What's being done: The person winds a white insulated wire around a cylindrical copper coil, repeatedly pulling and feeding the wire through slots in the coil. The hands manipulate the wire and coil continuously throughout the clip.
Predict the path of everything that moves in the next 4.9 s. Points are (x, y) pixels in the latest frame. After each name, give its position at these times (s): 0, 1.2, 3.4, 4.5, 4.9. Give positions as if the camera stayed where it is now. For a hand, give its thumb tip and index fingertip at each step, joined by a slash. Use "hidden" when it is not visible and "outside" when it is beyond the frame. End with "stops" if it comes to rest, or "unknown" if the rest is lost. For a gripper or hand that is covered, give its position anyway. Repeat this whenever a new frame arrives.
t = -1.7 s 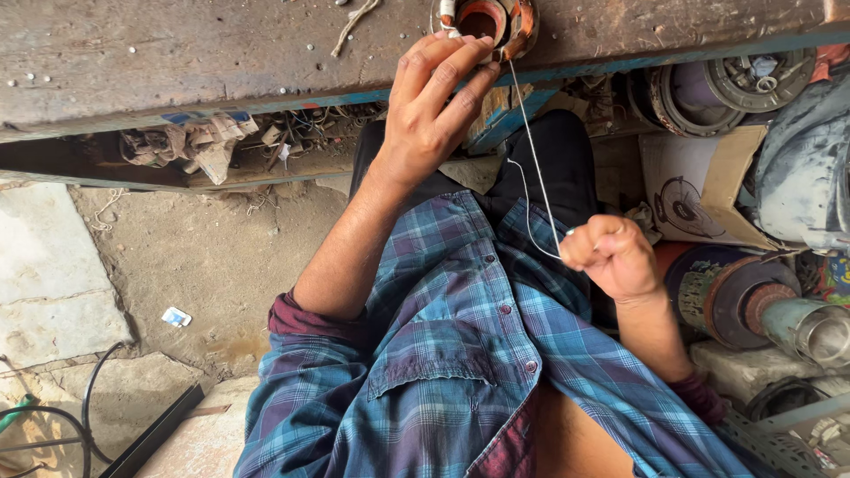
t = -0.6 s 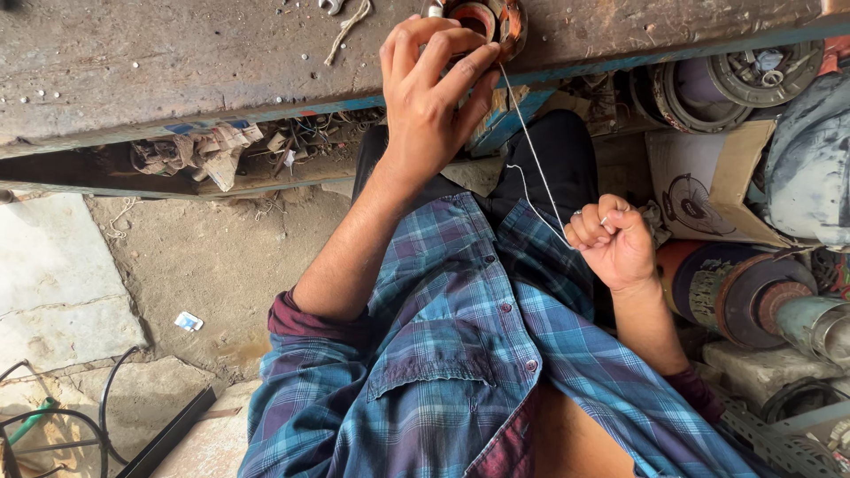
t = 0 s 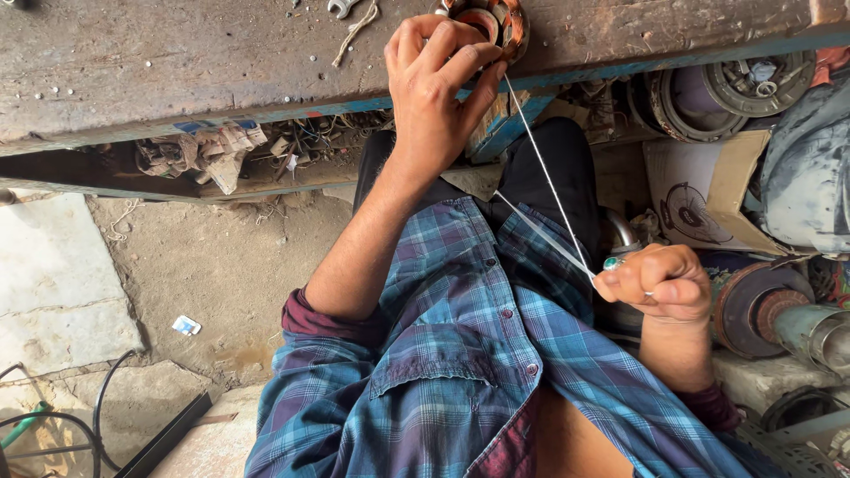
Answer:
white insulated wire: (555, 194) (561, 129) hidden (473, 134) (434, 175)
right hand: (669, 293)/(669, 302) (647, 182)/(631, 183) unknown

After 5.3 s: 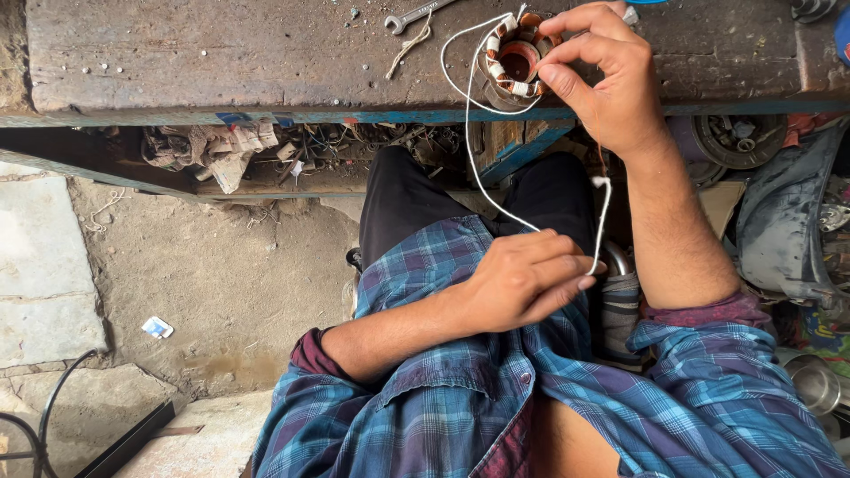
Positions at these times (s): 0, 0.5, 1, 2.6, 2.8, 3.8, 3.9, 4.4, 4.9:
white insulated wire: (478, 179) (470, 98) (483, 67) (581, 161) (559, 136) (592, 155) (581, 178) (563, 188) (564, 188)
left hand: (589, 285)/(590, 271) (574, 181)/(573, 165) (587, 148)/(590, 132) outside/(538, 14) (562, 11)/(545, 22) (538, 48)/(545, 11) (538, 45)/(541, 21) (575, 94)/(586, 58) (547, 94)/(552, 58)
right hand: (544, 71)/(553, 67) (537, 68)/(549, 68) (554, 87)/(568, 63) (649, 280)/(655, 275) (644, 234)/(667, 226) (620, 218)/(610, 232) (633, 228)/(621, 240) (611, 229)/(604, 239) (619, 236)/(611, 243)

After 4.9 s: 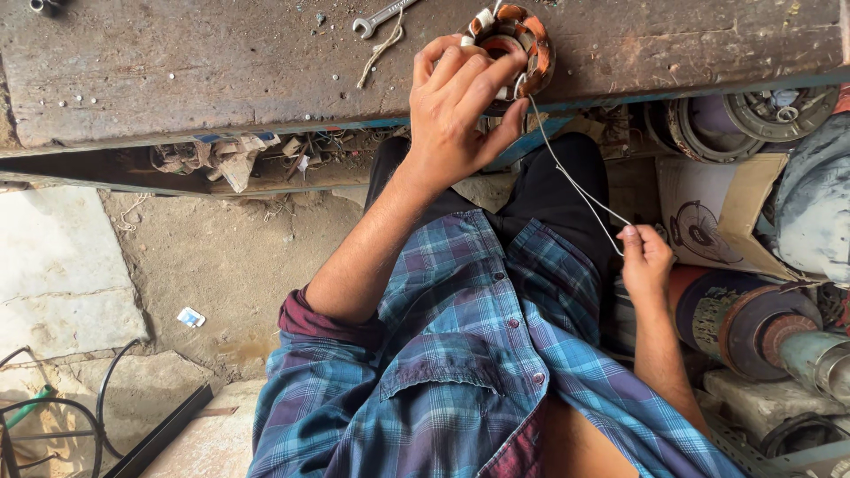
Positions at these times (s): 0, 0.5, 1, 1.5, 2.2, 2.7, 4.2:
white insulated wire: (568, 178) (607, 174) (604, 173) (622, 199) (637, 180) (622, 185) (538, 211)
cylindrical copper coil: (507, 53) (508, 54) (501, 55) (500, 55) (506, 51) (504, 53) (487, 51)
left hand: (521, 98)/(519, 60) (514, 100)/(519, 72) (521, 95)/(513, 83) (524, 104)/(520, 75) (521, 98)/(526, 76) (518, 95)/(515, 81) (494, 99)/(489, 74)
right hand: (628, 227)/(621, 234) (663, 235)/(654, 242) (654, 233)/(647, 240) (775, 255)/(757, 250) (793, 248)/(770, 274) (754, 238)/(742, 263) (576, 283)/(585, 299)

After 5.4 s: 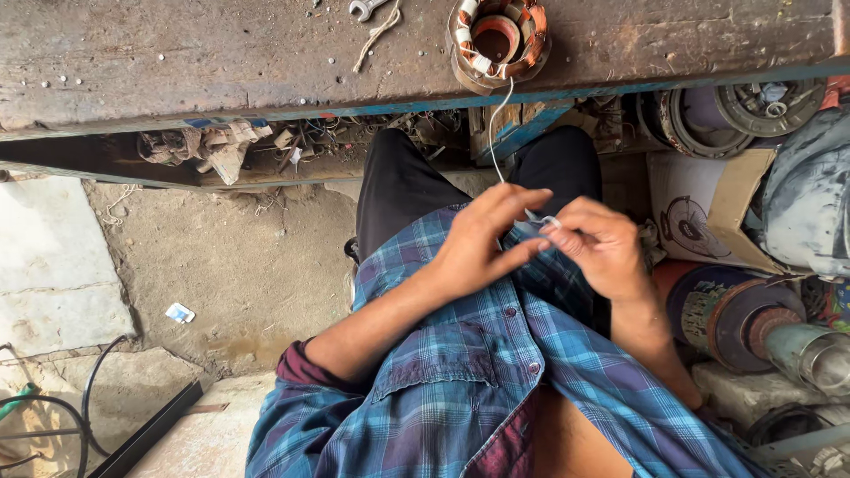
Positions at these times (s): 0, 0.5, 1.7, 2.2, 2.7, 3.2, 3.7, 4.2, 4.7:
white insulated wire: (494, 153) (512, 197) (471, 164) (439, 162) (502, 202) (501, 199) (491, 187) stops
left hand: (539, 247)/(541, 198) (486, 193)/(483, 191) (483, 195)/(484, 203) (460, 185)/(456, 182) (425, 123)/(408, 97) (504, 71)/(482, 35) stops
right hand: (553, 232)/(549, 227) (582, 234)/(588, 243) (550, 214)/(547, 217) (587, 172)/(577, 165) (597, 126)/(596, 121) (579, 38)/(577, 26) (539, 19)/(533, 7) (515, 30)/(512, 21) (528, 5)/outside

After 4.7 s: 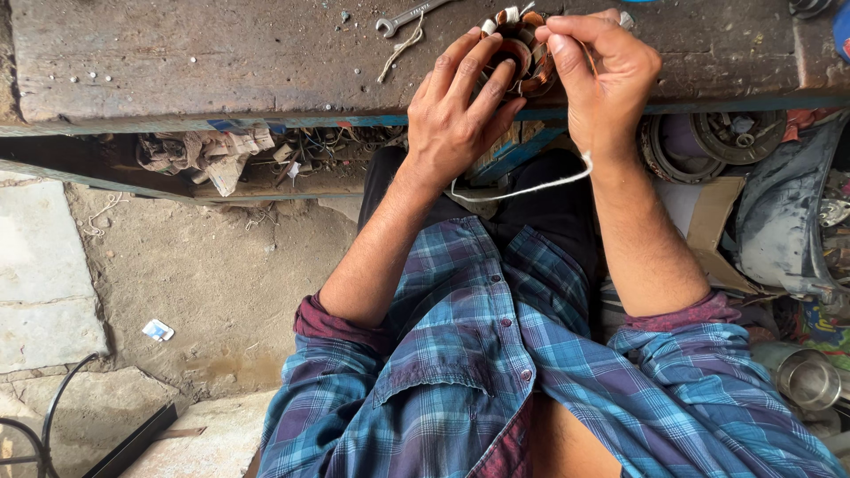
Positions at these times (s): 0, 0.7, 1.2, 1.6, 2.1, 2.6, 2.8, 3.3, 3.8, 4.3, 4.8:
white insulated wire: (505, 197) (463, 175) (452, 185) (495, 178) (522, 138) (530, 120) (584, 144) (583, 174) (616, 179) (555, 167) (575, 182)
cylindrical copper coil: (515, 53) (516, 44) (516, 32) (531, 48) stops
left hand: (521, 95)/(512, 55) (521, 93)/(515, 51) (525, 79)/(543, 35) (522, 50)/(531, 33) (544, 52)/(546, 39) (659, 41)/(675, 27) (677, 29)/(698, 7) (546, 50)/(567, 50) (545, 64)/(555, 55) (533, 54)/(542, 43) (524, 77)/(526, 67)
right hand: (553, 34)/(549, 23) (533, 53)/(537, 32) (526, 68)/(527, 58) (530, 82)/(551, 65) (547, 87)/(559, 84) (652, 220)/(651, 221) (692, 269)/(691, 264) (684, 304)/(681, 303) (612, 211)/(628, 191) (549, 208)/(536, 221) (579, 217)/(563, 231)

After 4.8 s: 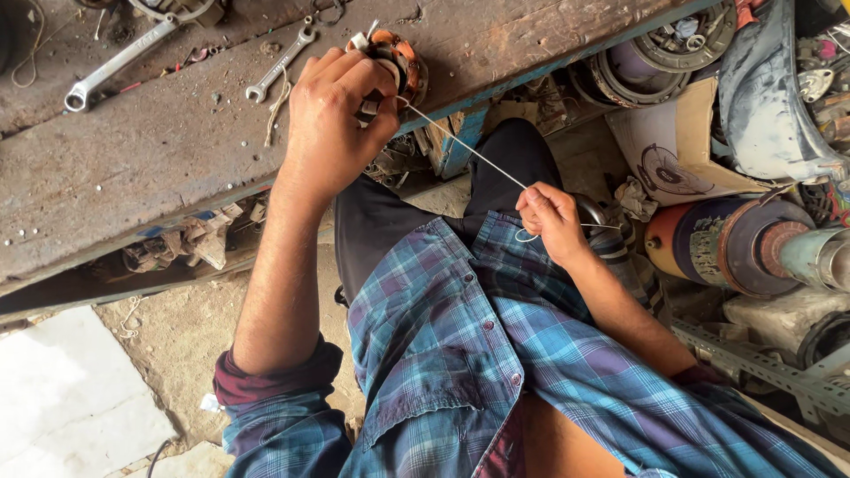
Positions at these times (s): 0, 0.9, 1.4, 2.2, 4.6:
white insulated wire: (498, 169) (499, 167) (501, 169) (525, 156) (486, 134)
left hand: (388, 104)/(380, 97) (403, 110)/(396, 98) (407, 116)/(395, 106) (402, 118)/(389, 107) (421, 125)/(396, 91)
right hand: (532, 192)/(523, 210) (541, 194)/(534, 212) (539, 194)/(531, 208) (670, 188)/(654, 202) unknown

